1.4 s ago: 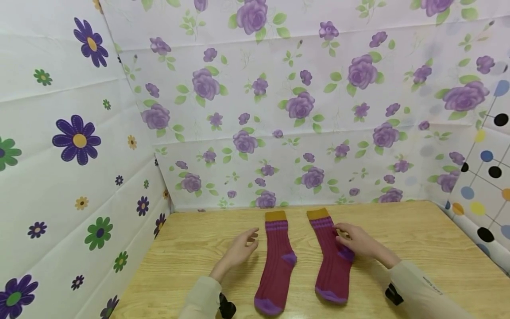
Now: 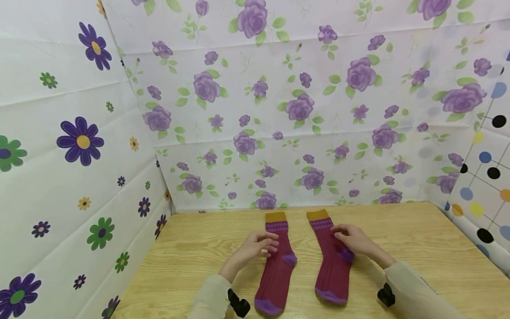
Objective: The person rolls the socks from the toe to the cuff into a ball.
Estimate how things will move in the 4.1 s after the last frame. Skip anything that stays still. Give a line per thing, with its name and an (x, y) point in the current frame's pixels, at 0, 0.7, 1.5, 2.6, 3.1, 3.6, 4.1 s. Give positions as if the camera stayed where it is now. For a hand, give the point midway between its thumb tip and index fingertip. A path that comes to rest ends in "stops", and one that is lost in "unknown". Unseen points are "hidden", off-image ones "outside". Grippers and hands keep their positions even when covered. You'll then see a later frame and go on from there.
left hand: (272, 236) (287, 241) (301, 251) (310, 253) (314, 252) (318, 257) (318, 259)

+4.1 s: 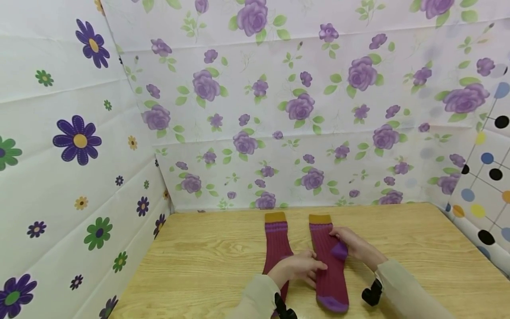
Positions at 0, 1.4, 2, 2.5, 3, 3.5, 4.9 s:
maroon sock with mustard cuff and purple toe: (330, 261) (324, 257) (318, 255) (314, 255) (311, 255) (306, 256) (293, 258)
left hand: (318, 259) (310, 269) (306, 276) (300, 272) (293, 275) (291, 275) (279, 280)
right hand: (322, 233) (321, 225) (319, 217) (316, 217) (312, 217) (307, 218) (296, 218)

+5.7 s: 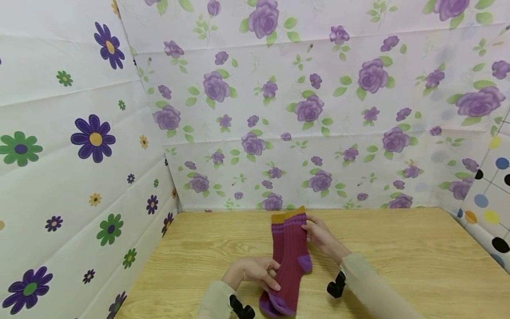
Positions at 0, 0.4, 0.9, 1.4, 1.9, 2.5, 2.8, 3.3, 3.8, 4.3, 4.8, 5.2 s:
maroon sock with mustard cuff and purple toe: (294, 260) (289, 260) (286, 260) stops
left hand: (279, 281) (275, 281) (274, 280) (266, 277) (264, 277) (264, 280) (264, 278) (264, 277) (264, 280) (264, 279) (266, 271) (265, 265)
right hand: (297, 220) (292, 219) (288, 219) (285, 219) (284, 220) (285, 225) (284, 223) (284, 222) (288, 222) (288, 228) (287, 235) (286, 243)

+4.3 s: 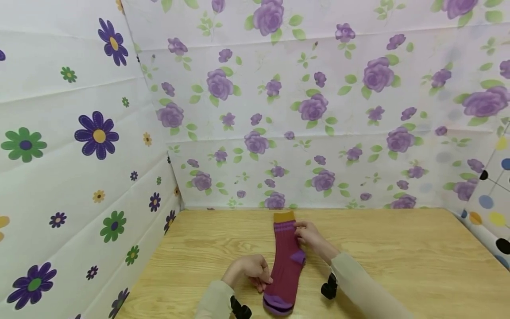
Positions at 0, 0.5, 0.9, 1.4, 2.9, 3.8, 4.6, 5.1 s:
left hand: (266, 278) (268, 270) (267, 264) (269, 256) (272, 267) (268, 279) (266, 291) (270, 304)
right hand: (291, 227) (290, 235) (289, 242) (290, 245) (283, 263) (278, 281) (271, 301) (273, 307)

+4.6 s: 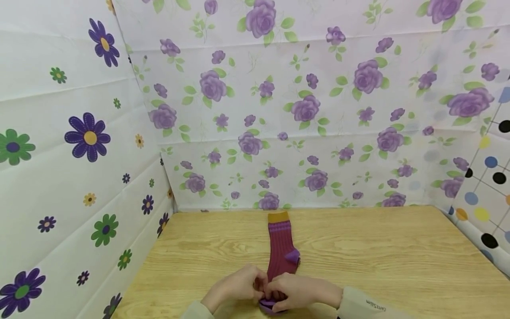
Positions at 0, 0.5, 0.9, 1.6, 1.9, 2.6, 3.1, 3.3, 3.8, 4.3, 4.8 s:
maroon sock with mustard cuff and purple toe: (270, 311) (269, 309) (271, 303) (276, 305) (275, 305) (276, 304) (277, 304) (277, 304) (273, 300) stops
left hand: (261, 291) (266, 304) (267, 300) (267, 292) (267, 292) (270, 299) (268, 298) (268, 297) (269, 293) (270, 289) (268, 287)
right hand: (267, 301) (269, 307) (269, 304) (269, 293) (270, 294) (273, 292) (275, 292) (275, 293) (274, 299) (275, 292) (275, 290)

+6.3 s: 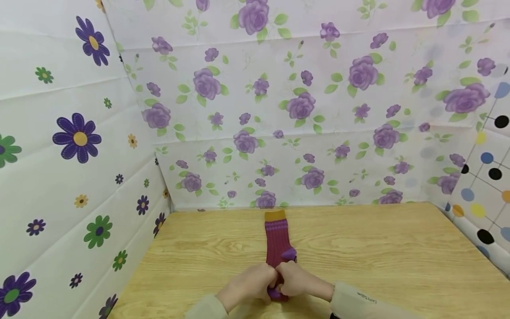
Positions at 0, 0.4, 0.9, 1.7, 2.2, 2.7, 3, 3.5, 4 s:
maroon sock with mustard cuff and purple toe: (276, 294) (276, 294) (273, 290) (269, 288) stops
left hand: (266, 290) (267, 292) (270, 288) (269, 279) (268, 277) stops

